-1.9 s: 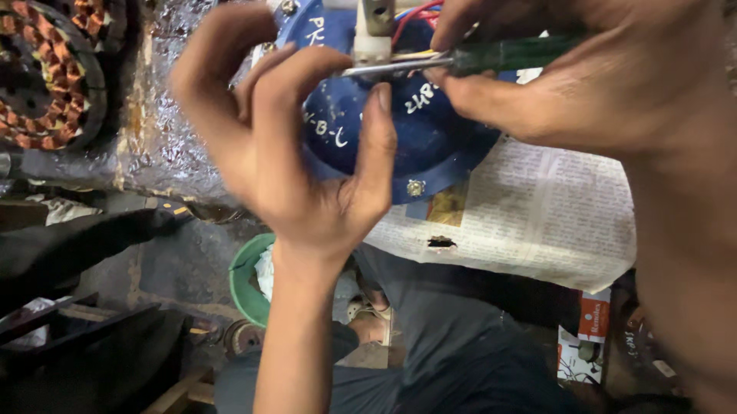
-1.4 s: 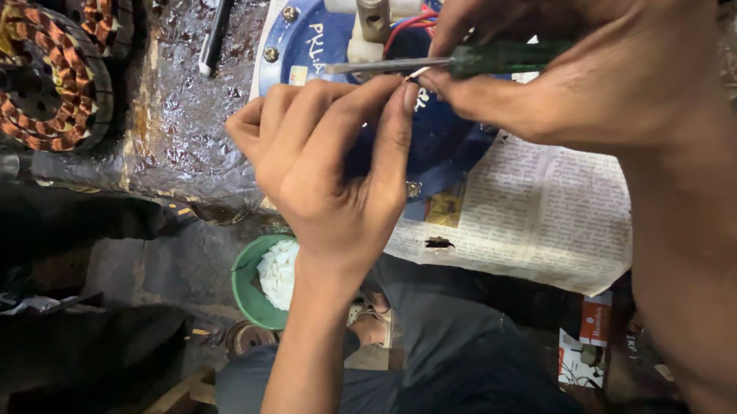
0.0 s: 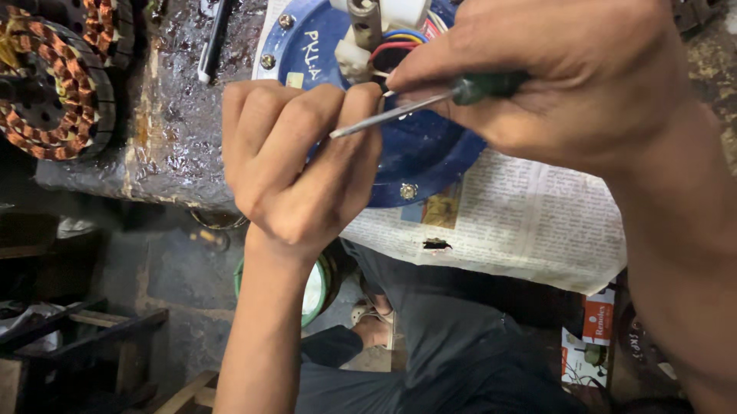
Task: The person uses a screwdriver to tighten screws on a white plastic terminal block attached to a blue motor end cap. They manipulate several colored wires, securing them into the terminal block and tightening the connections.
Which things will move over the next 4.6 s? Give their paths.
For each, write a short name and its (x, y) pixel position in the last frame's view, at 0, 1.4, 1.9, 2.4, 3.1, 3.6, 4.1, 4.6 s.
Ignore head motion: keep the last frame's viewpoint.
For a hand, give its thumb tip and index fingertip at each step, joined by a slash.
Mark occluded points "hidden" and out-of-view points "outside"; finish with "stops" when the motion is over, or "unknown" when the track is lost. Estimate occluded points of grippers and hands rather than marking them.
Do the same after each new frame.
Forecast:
green-handled screwdriver: (458, 91) (405, 133) (406, 138) (418, 127) (413, 124) (512, 86) (518, 65) (434, 127)
bunch of colored wires: (400, 51) (397, 53) (401, 52) (409, 43) (397, 33) (411, 50) (424, 45) (391, 48)
left hand: (375, 103)/(367, 85) (349, 84)/(321, 54) (346, 85)/(322, 61) (348, 81)/(327, 63) (333, 73)/(318, 43) (346, 78)/(328, 43) (354, 66)/(336, 37) (325, 58)/(313, 28)
right hand: (417, 98)/(410, 72) (435, 91)/(408, 83) (419, 74)/(395, 78) (435, 83)/(398, 67) (427, 87)/(398, 81) (411, 108)/(411, 97) (419, 70)/(415, 79) (398, 82)/(411, 58)

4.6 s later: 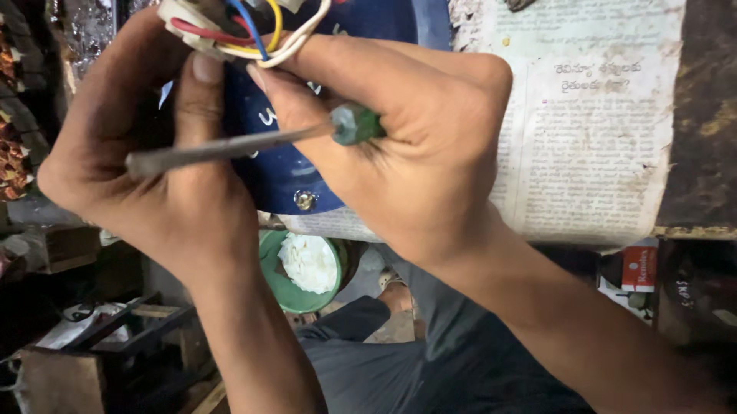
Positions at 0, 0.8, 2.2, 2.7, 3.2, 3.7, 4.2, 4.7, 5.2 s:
green-handled screwdriver: (341, 125) (357, 113) (380, 51) (373, 35) (373, 32) (389, 18) (375, 31) (372, 30) (371, 21)
bunch of colored wires: (260, 34) (279, 27) (293, 10) (296, 10) (287, 5) (291, 13) stops
left hand: (207, 58)/(172, 27) (224, 48)/(187, 35) (255, 49)/(221, 36) (265, 54)/(236, 41) (258, 57)/(220, 39) (259, 55)/(228, 40) (257, 52)/(226, 39) (259, 47)/(227, 35) (250, 60)/(224, 46)
right hand: (278, 78)/(279, 44) (289, 68)/(289, 48) (322, 36)/(319, 41) (304, 22)/(308, 45) (295, 24)/(296, 29) (328, 35)/(328, 43) (317, 31)/(326, 43) (323, 37)/(314, 31) (294, 30)/(308, 49)

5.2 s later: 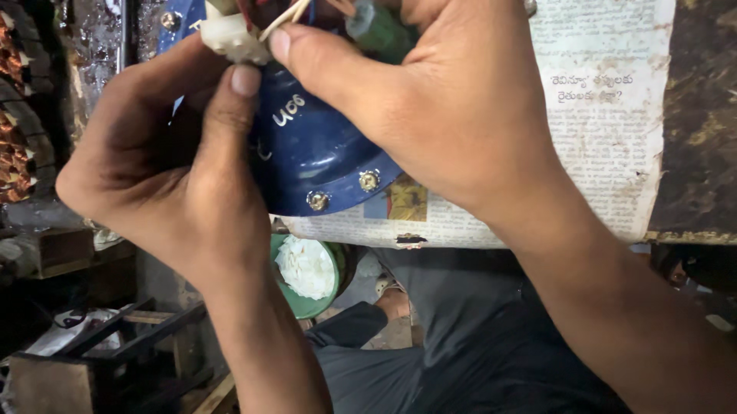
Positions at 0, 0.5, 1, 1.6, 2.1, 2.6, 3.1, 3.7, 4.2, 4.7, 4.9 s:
green-handled screwdriver: (364, 18) (346, 17) (349, 18) (378, 141) (378, 157) (398, 137) (447, 105) (435, 82) (422, 97) (434, 95) (417, 116)
bunch of colored wires: (286, 14) (285, 16) (288, 18) (292, 33) (292, 33) (289, 22) (266, 13) (262, 22) (261, 33) (282, 27) (293, 20)
left hand: (244, 59)/(217, 46) (238, 62)/(216, 51) (246, 58)/(214, 40) (231, 61)/(207, 42) (241, 64)/(218, 54) (232, 79)/(192, 55) (275, 123)/(235, 45) (253, 54)/(196, 25) (204, 101)/(195, 52) (286, 108)/(247, 82) (257, 92)/(221, 69)
right hand: (287, 29)/(302, 48) (305, 49)/(290, 32) (300, 56)/(288, 31) (304, 111)/(317, 84) (334, 89)/(290, 76) (341, 52)/(302, 40) (355, 35)/(337, 22) (338, 44)/(331, 12) (325, 70)/(310, 44) (338, 83)/(322, 59) (333, 80)/(322, 59)

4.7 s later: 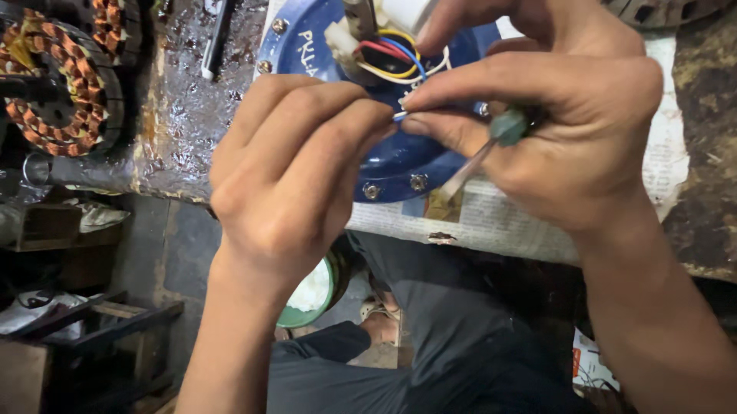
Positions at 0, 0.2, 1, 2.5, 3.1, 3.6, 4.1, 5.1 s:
green-handled screwdriver: (503, 131) (487, 145) (429, 133) (414, 135) (411, 132) (538, 107) (538, 48) (484, 13)
bunch of colored wires: (394, 60) (401, 56) (414, 33) (411, 32) (402, 28) (406, 31) outside (379, 36)
left hand: (382, 121)/(369, 97) (354, 105)/(345, 83) (343, 80)/(329, 21) (327, 89)/(340, 28) (321, 81)/(327, 22) (350, 76)/(318, 41) (395, 71)/(376, 32) (365, 46)/outside
right hand: (421, 109)/(421, 89) (421, 107)/(423, 89) (436, 87)/(427, 45) (443, 90)/(422, 27) (438, 98)/(422, 42) (462, 84)/(496, 45) (447, 29)/outside unknown

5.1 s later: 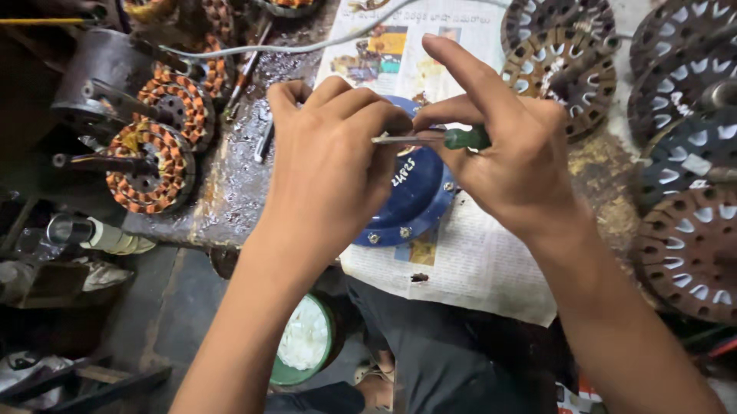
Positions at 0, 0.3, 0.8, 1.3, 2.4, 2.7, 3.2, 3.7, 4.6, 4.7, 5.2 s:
green-handled screwdriver: (450, 139) (468, 93) (466, 88) (466, 92) (466, 96) (463, 99) (482, 74) (471, 206) (444, 197) (443, 198) (446, 193)
bunch of colored wires: (405, 143) (419, 116) (399, 136) (413, 121) (408, 141) (415, 136) (419, 121) stops
left hand: (394, 145)/(402, 125) (393, 118)/(397, 98) (396, 98)/(393, 82) (392, 116)/(379, 105) (401, 123)/(435, 72) (397, 133)/(418, 100) (375, 134)/(391, 105) (388, 142)/(390, 118) (394, 135)/(392, 110) stops
right hand: (419, 126)/(442, 37) (427, 111)/(437, 1) (425, 111)/(422, 25) (426, 114)/(420, 26) (425, 127)/(416, 43) (424, 131)/(414, 46) (442, 97)/(447, 33) (477, 220)/(472, 199) (446, 202)/(440, 180) (444, 200)/(438, 179) (442, 195)/(443, 174)

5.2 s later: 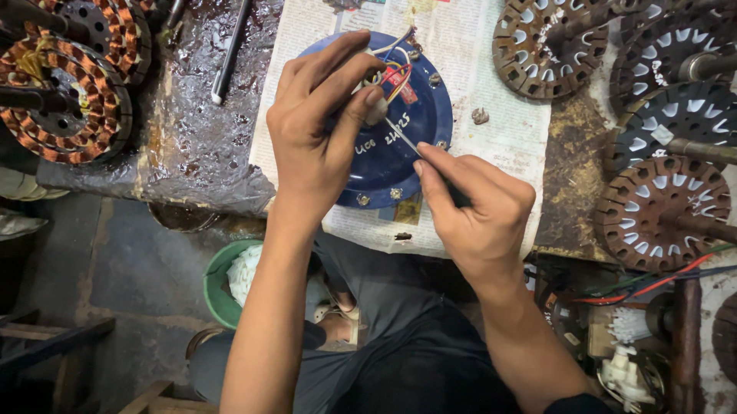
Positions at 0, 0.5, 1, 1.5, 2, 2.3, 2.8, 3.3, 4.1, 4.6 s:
green-handled screwdriver: (428, 163) (432, 162) (427, 159) (427, 164) (461, 171) (507, 97) (486, 102) (446, 144) (436, 155) (418, 148)
bunch of colored wires: (397, 71) (397, 71) (397, 71) (397, 71) (397, 71) (397, 71) (409, 105) (395, 120) (388, 105) (369, 95)
left hand: (372, 90)/(372, 58) (375, 90)/(375, 59) (372, 91)/(374, 59) (374, 92)/(374, 62) (372, 91)/(372, 75) (373, 99)/(375, 72) (375, 153)/(360, 97) (363, 134)/(351, 102) (299, 121)/(291, 94) (311, 119)/(309, 96)
right hand: (422, 165)/(427, 143) (427, 160)/(429, 141) (420, 167)/(431, 147) (419, 164)/(429, 145) (461, 151)/(461, 145) (446, 96)/(466, 68) (432, 103)/(457, 89) (425, 151)/(432, 139) (446, 152)/(448, 126) (425, 158)/(439, 126)

